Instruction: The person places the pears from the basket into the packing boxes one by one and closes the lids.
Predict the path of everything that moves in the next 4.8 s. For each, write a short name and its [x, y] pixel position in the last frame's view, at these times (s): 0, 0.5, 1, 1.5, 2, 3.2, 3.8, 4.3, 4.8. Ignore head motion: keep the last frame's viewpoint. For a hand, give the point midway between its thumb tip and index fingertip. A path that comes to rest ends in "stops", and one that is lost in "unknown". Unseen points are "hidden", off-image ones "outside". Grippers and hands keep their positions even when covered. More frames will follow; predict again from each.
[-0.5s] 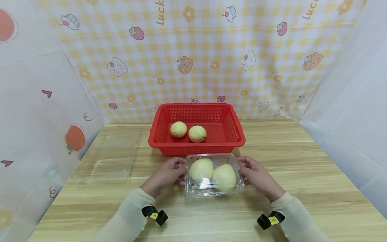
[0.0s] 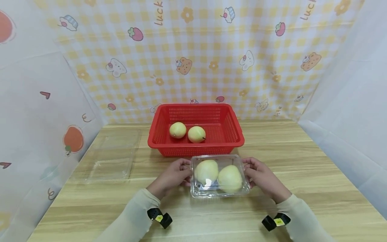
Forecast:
closed clear plastic box with two pears: [219, 176] [224, 176] [229, 177] [234, 177] [239, 176] [257, 175] [264, 176] stops
left hand: [191, 169] [196, 168] [200, 170] [204, 170] [211, 168] [228, 167] [236, 169] [237, 171] [223, 164]
right hand: [241, 167] [246, 167] [250, 167] [255, 167] [260, 166] [279, 166] [288, 168] [288, 170] [292, 166]

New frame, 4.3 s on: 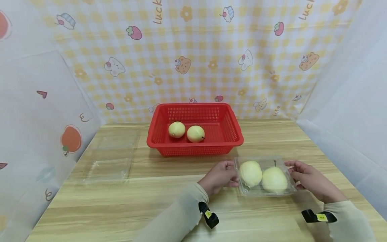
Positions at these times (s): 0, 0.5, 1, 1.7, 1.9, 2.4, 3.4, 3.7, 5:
left hand: [236, 171] [223, 164] [209, 152] [188, 143] [185, 142] [173, 138] [163, 135] stops
right hand: [287, 169] [291, 165] [291, 154] [279, 143] [274, 141] [257, 137] [244, 125] [242, 124] [235, 125]

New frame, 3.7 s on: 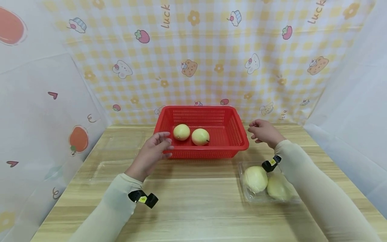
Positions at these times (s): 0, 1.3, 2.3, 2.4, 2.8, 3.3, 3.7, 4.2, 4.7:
left hand: [167, 137] [166, 138] [159, 137] [158, 138] [154, 140] [139, 142] [123, 141] [95, 141] [82, 146]
right hand: [247, 128] [240, 128] stops

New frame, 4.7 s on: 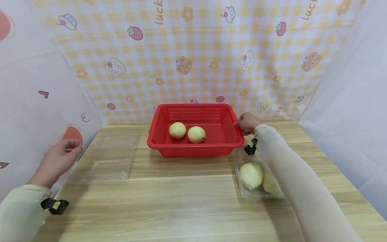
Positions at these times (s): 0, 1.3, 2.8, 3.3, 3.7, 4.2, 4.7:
empty open clear clamshell box: [112, 157] hidden hidden hidden [116, 172] [117, 175] [117, 180]

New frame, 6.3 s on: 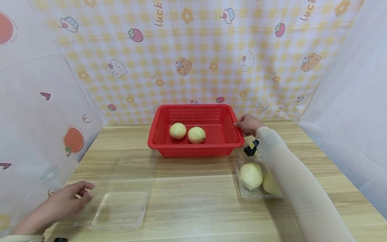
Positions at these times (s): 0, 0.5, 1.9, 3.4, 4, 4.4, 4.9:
empty open clear clamshell box: [126, 189] [129, 190] [138, 194] [158, 194] [164, 195] [165, 194] [168, 195]
left hand: [90, 193] [92, 196] [103, 201] [126, 197] [133, 196] [134, 196] [137, 196]

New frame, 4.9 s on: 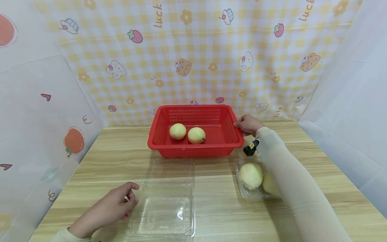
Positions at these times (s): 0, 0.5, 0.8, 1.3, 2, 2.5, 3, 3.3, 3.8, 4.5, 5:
empty open clear clamshell box: [167, 195] [168, 195] [167, 195] [169, 195] [174, 197] [177, 197] [182, 197] [185, 197] [188, 196] stops
left hand: [137, 196] [137, 196] [137, 196] [139, 196] [142, 197] [147, 197] [153, 196] [156, 196] [159, 195] [150, 181] [155, 164]

